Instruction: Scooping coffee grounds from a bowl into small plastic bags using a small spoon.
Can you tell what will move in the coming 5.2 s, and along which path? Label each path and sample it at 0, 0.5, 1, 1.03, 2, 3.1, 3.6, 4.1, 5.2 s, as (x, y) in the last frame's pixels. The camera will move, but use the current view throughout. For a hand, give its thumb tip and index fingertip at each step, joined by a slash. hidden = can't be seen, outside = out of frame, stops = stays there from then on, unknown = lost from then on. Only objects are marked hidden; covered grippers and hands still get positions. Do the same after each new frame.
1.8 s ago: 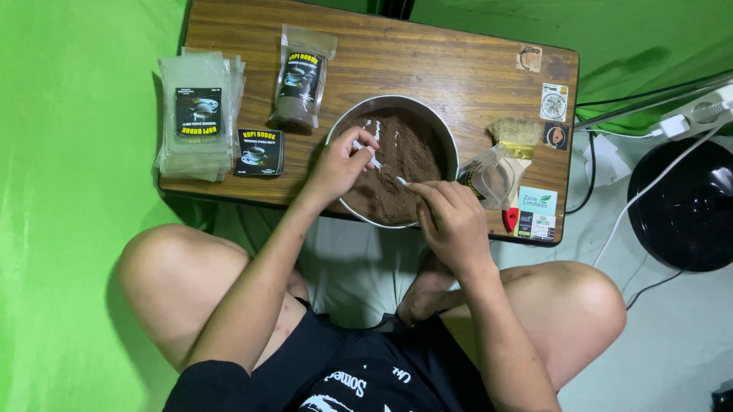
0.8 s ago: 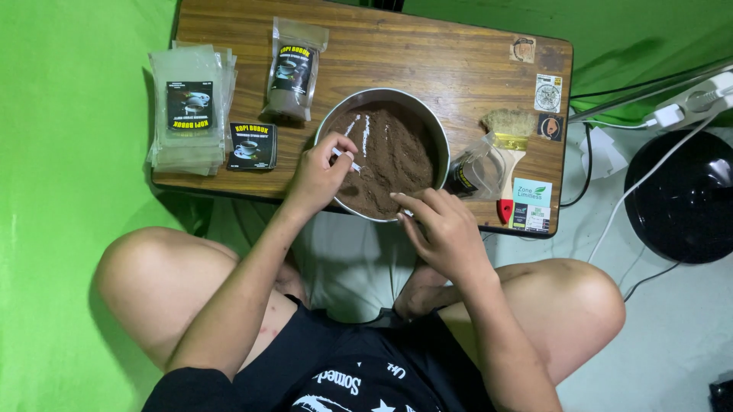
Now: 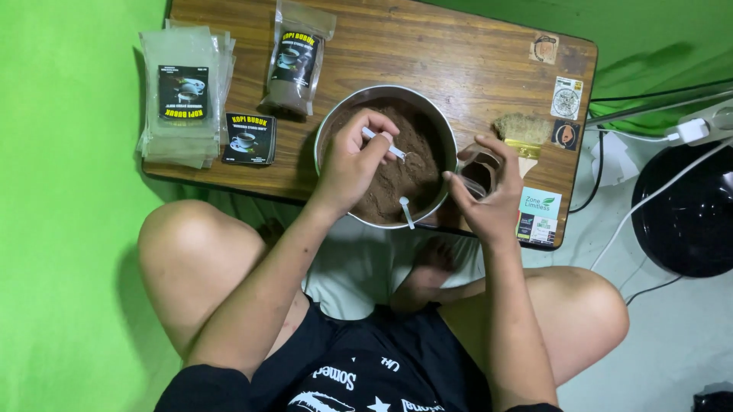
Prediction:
larger white plastic spoon: (392, 149) (454, 163) (387, 150) (386, 151) (379, 161) hidden hidden hidden hidden
small white plastic scoop: (407, 212) (407, 212) (407, 212) (407, 212) (407, 212) (414, 210) (412, 161) (410, 112) hidden
open clear coffee pouch with black label: (476, 173) (457, 174) (496, 156) (501, 156) (492, 158) (495, 172) stops
left hand: (385, 139)/(396, 134) (443, 170)/(455, 169) (373, 142)/(387, 145) (372, 143)/(386, 146) (377, 155)/(385, 159) (376, 201)/(373, 200) (370, 166)/(376, 166) (380, 122)/(379, 122) (371, 200)/(370, 202)
right hand: (443, 173)/(479, 137) (434, 177)/(451, 142) (462, 156)/(517, 110) (467, 155)/(520, 111) (457, 166)/(515, 117) (412, 229)/(415, 213) (398, 193)/(406, 192) (407, 132)/(406, 124) (411, 199)/(414, 203)

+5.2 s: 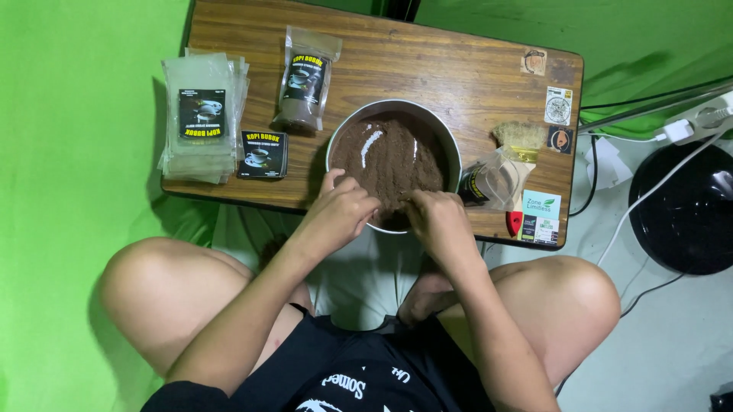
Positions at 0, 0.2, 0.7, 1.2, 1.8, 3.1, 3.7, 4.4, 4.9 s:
larger white plastic spoon: hidden hidden (378, 145) (388, 131) hidden hidden hidden hidden (360, 133)
small white plastic scoop: hidden hidden (387, 143) (402, 128) (404, 167) hidden hidden hidden (372, 139)
left hand: (372, 209)/(371, 212) (367, 185)/(366, 189) (377, 148)/(377, 146) (386, 141)/(390, 135) (354, 171)/(352, 174) (386, 146)/(384, 149) (368, 189)/(371, 186) (356, 156)/(347, 157) (355, 133)/(348, 136)
right hand: (409, 207)/(412, 211) (402, 191)/(402, 190) (395, 153)/(389, 142) (397, 146)/(395, 138) (406, 170)/(410, 169) (396, 142)/(401, 150) (401, 193)/(405, 201) (380, 169)/(378, 167) (379, 144)/(375, 140)

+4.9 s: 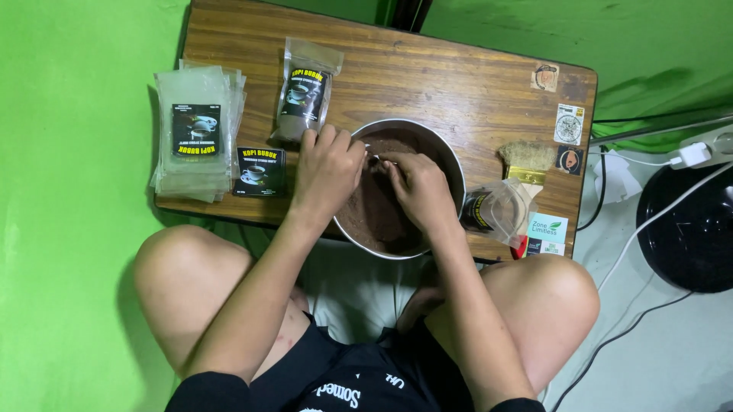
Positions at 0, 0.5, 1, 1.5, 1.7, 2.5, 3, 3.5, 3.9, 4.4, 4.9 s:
larger white plastic spoon: (368, 151) (383, 143) (357, 171) hidden hidden hidden (392, 192) (384, 177) (376, 176) stops
small white plastic scoop: (381, 162) (405, 144) (427, 191) (410, 209) (402, 217) (410, 207) (410, 213) (411, 200) (400, 197) stops
left hand: (362, 150)/(355, 154) (379, 141)/(375, 143) (352, 177)/(350, 185) (373, 214)/(364, 216) (387, 219)/(375, 220) (386, 184)/(375, 191) (391, 186)/(388, 186) (382, 167)/(388, 171) (371, 165)/(380, 168) (375, 168)/(383, 170) (375, 170)/(383, 174)
right hand: (389, 165)/(384, 159) (405, 159)/(403, 150) (419, 201)/(418, 195) (418, 222)/(422, 219) (403, 225)/(411, 223) (414, 211)/(412, 204) (416, 219)/(410, 210) (426, 212)/(416, 202) (416, 205)/(406, 196) stops

